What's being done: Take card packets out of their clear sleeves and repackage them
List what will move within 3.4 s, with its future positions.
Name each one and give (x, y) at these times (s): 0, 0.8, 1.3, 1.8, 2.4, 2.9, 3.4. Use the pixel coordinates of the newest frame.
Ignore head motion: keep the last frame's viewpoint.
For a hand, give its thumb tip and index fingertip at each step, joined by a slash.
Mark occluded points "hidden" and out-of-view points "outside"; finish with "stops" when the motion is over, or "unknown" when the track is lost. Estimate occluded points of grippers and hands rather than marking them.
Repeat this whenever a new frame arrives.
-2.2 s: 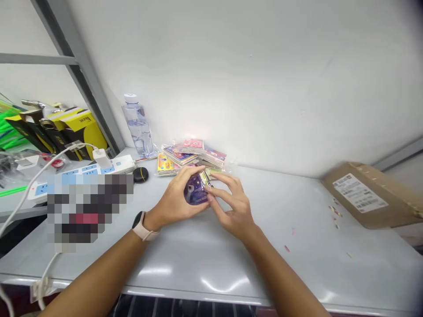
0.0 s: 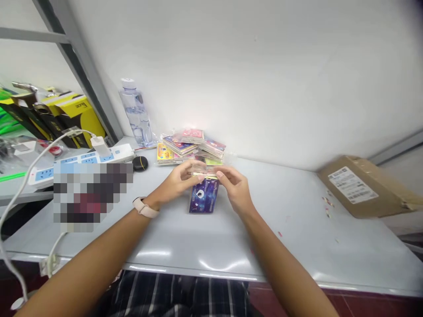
purple card pack in clear sleeve: (204, 194) (202, 198) (202, 198) (205, 199) (201, 204) (202, 218) (207, 217)
pile of sleeved card packs: (194, 148) (194, 148) (194, 148) (194, 148) (197, 149) (245, 159) (288, 167)
yellow card packet: (165, 152) (165, 152) (165, 152) (165, 152) (199, 160) (223, 165) (263, 172)
clear plastic sleeve: (165, 152) (165, 152) (165, 152) (165, 152) (198, 158) (222, 162) (261, 170)
left hand: (206, 177)/(208, 167) (206, 184)/(209, 185) (207, 186)/(213, 169) (188, 161)/(185, 159) (174, 149)/(170, 140) (227, 165)/(226, 155) (247, 156)/(247, 157)
right hand: (217, 172)/(214, 170) (218, 183)/(210, 184) (212, 185)/(210, 181) (213, 184)/(210, 181) (209, 188)/(207, 191) (206, 200)/(207, 201) (210, 198)/(211, 199)

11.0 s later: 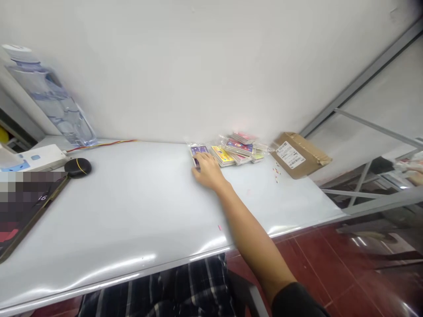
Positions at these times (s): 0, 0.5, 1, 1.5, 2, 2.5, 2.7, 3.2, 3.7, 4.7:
yellow card packet: (222, 156) (222, 156) (219, 152) (220, 152) (206, 143) (155, 163) (158, 173) (161, 172) (163, 178) (186, 161)
clear plastic sleeve: (221, 155) (221, 155) (218, 151) (219, 151) (205, 140) (154, 160) (157, 170) (160, 170) (163, 176) (150, 159)
right hand: (195, 168)/(192, 159) (187, 167)/(189, 154) (218, 160)/(214, 155) (223, 161)/(217, 154) (208, 149)/(207, 142) (168, 177)/(157, 165) (179, 165)/(174, 153) (176, 160)/(175, 165) (171, 171)/(174, 170) (195, 152)/(197, 158)

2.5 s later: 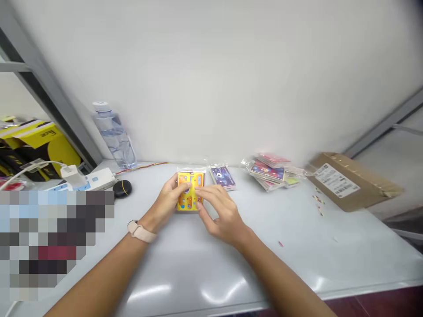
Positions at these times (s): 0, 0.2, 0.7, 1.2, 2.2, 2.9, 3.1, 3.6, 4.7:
yellow card packet: (190, 191) (191, 201) (192, 197) (194, 204) (217, 187) (180, 234) stops
clear plastic sleeve: (190, 188) (192, 198) (193, 197) (195, 203) (182, 183) (190, 189) (195, 194) (188, 180) (197, 179)
left hand: (195, 182)/(194, 176) (200, 194)/(199, 180) (196, 212)/(195, 188) (195, 212)/(201, 193) (179, 193)/(178, 176) (186, 198)/(189, 176) (190, 202)/(195, 179) (186, 193)/(176, 161) (200, 194)/(191, 156)
right hand: (202, 205)/(193, 194) (212, 193)/(208, 181) (209, 187)/(206, 191) (203, 197)/(204, 195) (226, 178)/(228, 183) (207, 185)/(205, 184) (208, 184)/(204, 188) (209, 186)/(210, 183) (207, 185)/(209, 193)

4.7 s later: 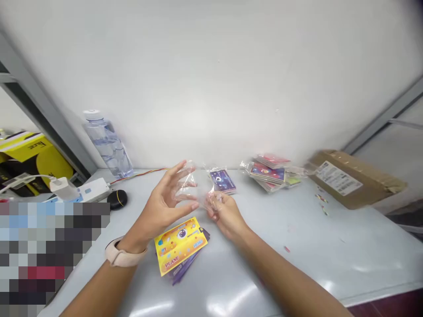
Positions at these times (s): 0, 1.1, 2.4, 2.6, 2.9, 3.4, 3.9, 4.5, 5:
yellow card packet: (180, 245) (180, 245) (180, 245) (180, 245) (182, 244) (213, 188) (186, 196) (179, 191) (183, 195)
clear plastic sleeve: (195, 187) (189, 179) (191, 197) (187, 190) (186, 187) (189, 191) (188, 195) (182, 190) (186, 194)
purple card packet: (185, 266) (185, 266) (185, 266) (185, 266) (185, 266) (185, 266) (185, 266) (184, 243) (203, 196)
left hand: (199, 202)/(187, 161) (186, 186)/(162, 156) (192, 209)/(187, 190) (188, 202)/(180, 185) (185, 201)/(178, 184) (187, 206)/(182, 184) (185, 204)/(185, 190) (178, 199)/(176, 186) (183, 204)/(184, 190)
right hand: (206, 191)/(209, 199) (218, 180)/(227, 202) (214, 154)/(208, 173) (201, 192)/(211, 202) (190, 227)/(203, 228) (225, 180)/(232, 184) (211, 194)/(209, 196) (196, 216)/(203, 217) (216, 186)/(225, 187)

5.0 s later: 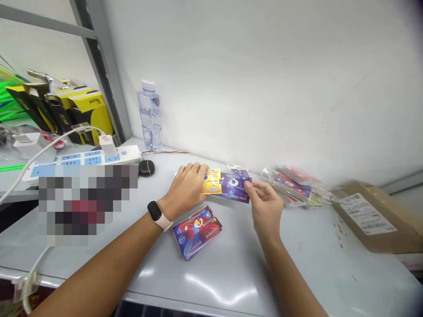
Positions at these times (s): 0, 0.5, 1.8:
purple card packet: (234, 187) (225, 188) hidden
red and blue card packet: (197, 232) (197, 232) (240, 182)
right hand: (245, 182)/(250, 185) (236, 189)/(233, 185) (253, 180)/(256, 185)

